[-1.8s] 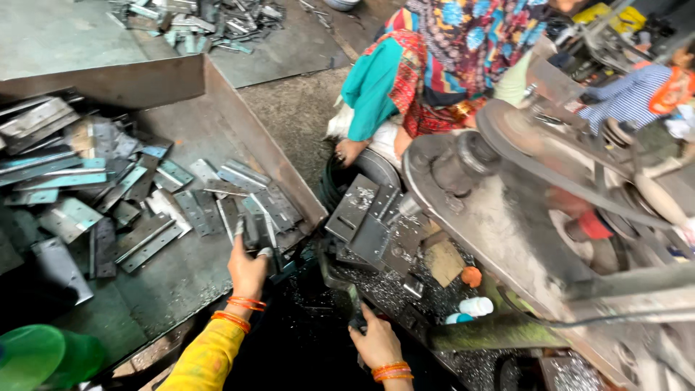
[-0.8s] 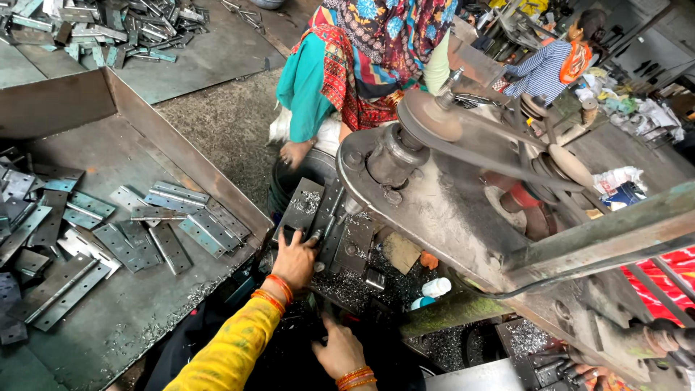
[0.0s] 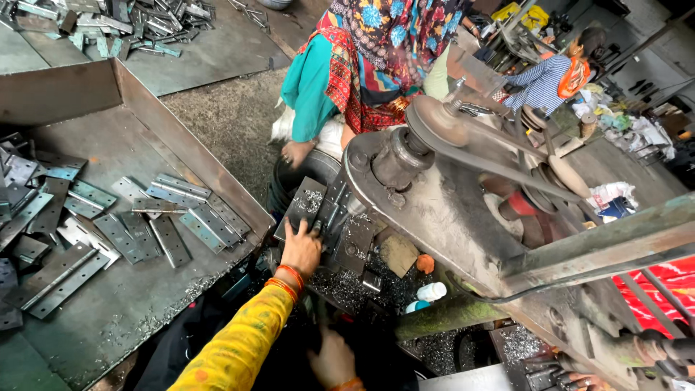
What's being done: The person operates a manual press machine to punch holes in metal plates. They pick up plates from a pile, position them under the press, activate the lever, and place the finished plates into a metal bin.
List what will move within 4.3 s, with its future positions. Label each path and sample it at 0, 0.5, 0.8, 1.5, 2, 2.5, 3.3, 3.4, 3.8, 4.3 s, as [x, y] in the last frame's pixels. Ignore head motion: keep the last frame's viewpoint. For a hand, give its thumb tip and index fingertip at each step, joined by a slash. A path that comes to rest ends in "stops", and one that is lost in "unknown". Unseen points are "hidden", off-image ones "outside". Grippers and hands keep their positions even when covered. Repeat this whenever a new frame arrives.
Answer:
dark steel hinge: [333, 212] [333, 204] [335, 206] [336, 205] [337, 206] [331, 205] [321, 260] [333, 267] [338, 251] [328, 232]
left hand: [316, 247]/[314, 241] [320, 243]/[317, 238] [327, 235]/[325, 229] [325, 229]/[322, 225] [324, 228]/[321, 225] [321, 233]/[317, 230] [313, 270]/[315, 260] [312, 264]/[310, 251] [305, 238]/[299, 219] [313, 270]/[307, 254]
right hand: [308, 352]/[322, 312] [314, 334]/[326, 303] [300, 353]/[318, 319] [304, 349]/[321, 318] [301, 356]/[320, 318] [308, 342]/[321, 311] [327, 311]/[340, 295] [343, 294]/[355, 278] [358, 273]/[367, 261] [318, 312]/[329, 285]

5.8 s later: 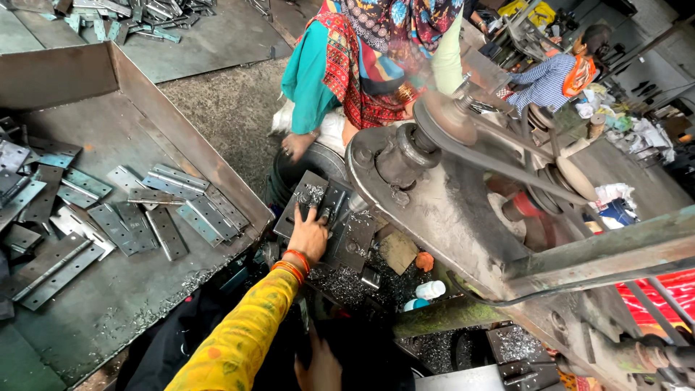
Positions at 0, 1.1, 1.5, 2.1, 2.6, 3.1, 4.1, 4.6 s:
dark steel hinge: [335, 210] [317, 204] hidden hidden hidden hidden hidden hidden
dark steel hinge: [166, 232] [166, 232] [166, 232] [171, 260] [199, 243] [332, 227] [335, 213] [335, 214]
metal press lever with black grip: [305, 324] [314, 316] [319, 307] [318, 306] [318, 307] [319, 309] stops
left hand: [323, 235]/[321, 229] [315, 227]/[313, 216] [201, 242]/[177, 226] [172, 284]/[161, 261] [189, 266]/[173, 244] [312, 274]/[311, 252] [315, 247]/[312, 243] [319, 241]/[318, 235]
right hand: [297, 355]/[315, 322] [304, 340]/[321, 302] [315, 326]/[326, 303] [315, 325]/[325, 302] [313, 326]/[324, 303] [312, 332]/[325, 309] [314, 336]/[327, 307] [314, 341]/[329, 304]

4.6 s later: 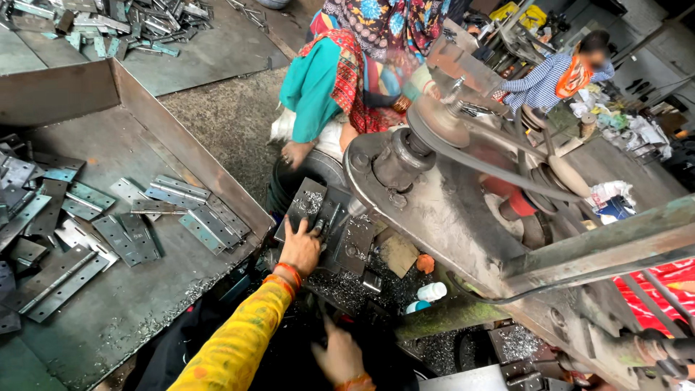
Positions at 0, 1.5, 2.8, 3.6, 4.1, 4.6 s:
dark steel hinge: [330, 219] [328, 213] [325, 250] [331, 234] [329, 228] [328, 225]
metal press lever with black grip: [320, 317] [314, 314] hidden [306, 331] [306, 329] [313, 326]
left hand: [315, 247]/[314, 241] [317, 246]/[315, 239] [305, 234]/[301, 210] [313, 267]/[308, 255] [311, 255]/[308, 250] [311, 255]/[307, 251]
right hand: [313, 347]/[326, 310] [310, 346]/[321, 312] [338, 281]/[343, 265] [297, 375]/[317, 329] [300, 366]/[318, 324] [306, 357]/[322, 319]

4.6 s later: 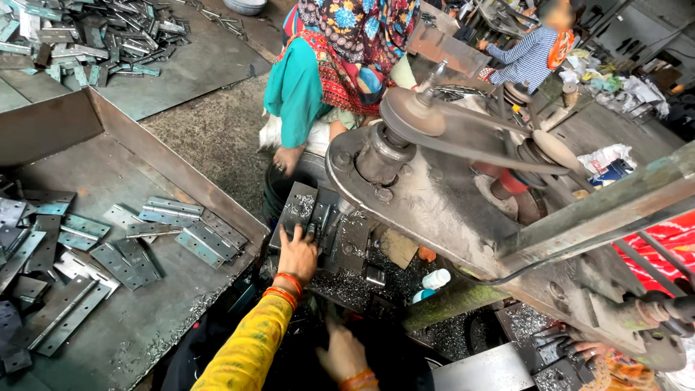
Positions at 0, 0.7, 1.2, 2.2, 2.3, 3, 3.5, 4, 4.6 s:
dark steel hinge: [324, 223] [326, 209] [325, 211] [325, 206] [327, 207] outside outside hidden hidden
long steel hinge: [65, 315] [65, 315] [65, 315] [65, 315] [65, 315] [65, 315] [124, 317] [265, 254] [322, 233]
metal press lever with black grip: [321, 323] [319, 318] [324, 313] [314, 330] [312, 332] [326, 306] [325, 305] [321, 303] [320, 308]
left hand: [312, 254]/[308, 250] [319, 240]/[317, 235] [318, 246]/[316, 241] [322, 234]/[319, 229] [323, 234]/[320, 228] [156, 292]/[148, 276] [116, 313]/[92, 301] [254, 247]/[241, 223] [311, 269]/[308, 258]
right hand: [318, 354]/[330, 316] [316, 352]/[327, 312] [320, 344]/[331, 309] [311, 364]/[326, 327] [311, 365]/[326, 328] [326, 322]/[334, 298] [324, 321]/[333, 298] [319, 324]/[328, 303] [317, 331]/[328, 311]

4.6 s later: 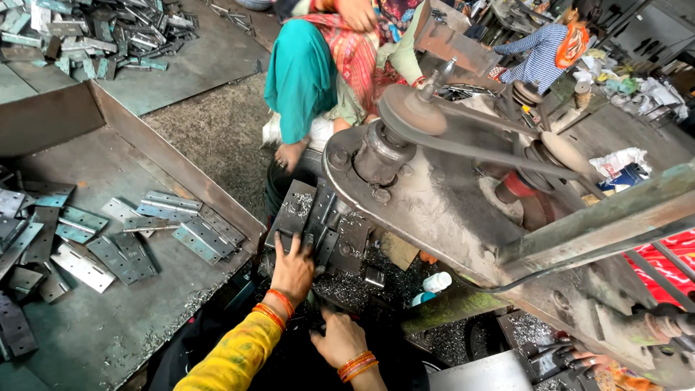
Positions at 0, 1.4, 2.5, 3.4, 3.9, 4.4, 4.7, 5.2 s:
long steel hinge: [319, 236] [321, 221] [326, 210] [327, 206] [320, 250] [326, 271] [343, 252] [312, 246]
metal press lever with black grip: [316, 312] [312, 330] [322, 317] [312, 325] [322, 317] [325, 314] [322, 317] [318, 323]
left hand: [308, 272]/[306, 261] [316, 252]/[312, 247] [322, 239]/[318, 231] [319, 235]/[316, 231] [300, 293]/[301, 280] [304, 272]/[300, 262] [313, 244]/[314, 235] [303, 283]/[302, 268]
right hand: [312, 335]/[324, 315] [305, 371]/[323, 327] [319, 349]/[332, 315] [308, 360]/[326, 321] [316, 343]/[330, 313] [347, 295]/[355, 278] [368, 265]/[372, 261] [324, 288]/[323, 267]

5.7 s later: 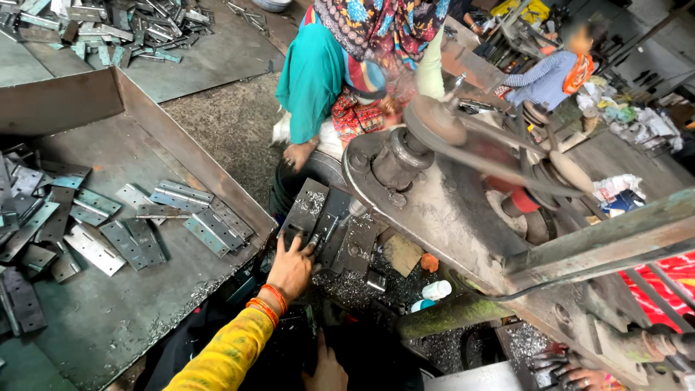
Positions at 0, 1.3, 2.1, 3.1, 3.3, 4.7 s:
long steel hinge: [328, 236] [334, 211] [331, 205] hidden hidden hidden
blue-grey steel hinge: [216, 230] [216, 230] [216, 230] [201, 245] [212, 249] [331, 216]
metal press lever with black grip: [312, 329] [311, 328] [312, 334] [318, 311] [320, 310] [317, 319]
left hand: [316, 268]/[309, 257] [326, 245]/[321, 241] [323, 238]/[321, 233] [197, 256]/[166, 250] [209, 273]/[183, 253] [310, 263]/[314, 251]
right hand: [303, 374]/[324, 327] [303, 369]/[321, 328] [303, 364]/[320, 331] [314, 333]/[327, 306] [315, 333]/[326, 305] [314, 346]/[327, 310]

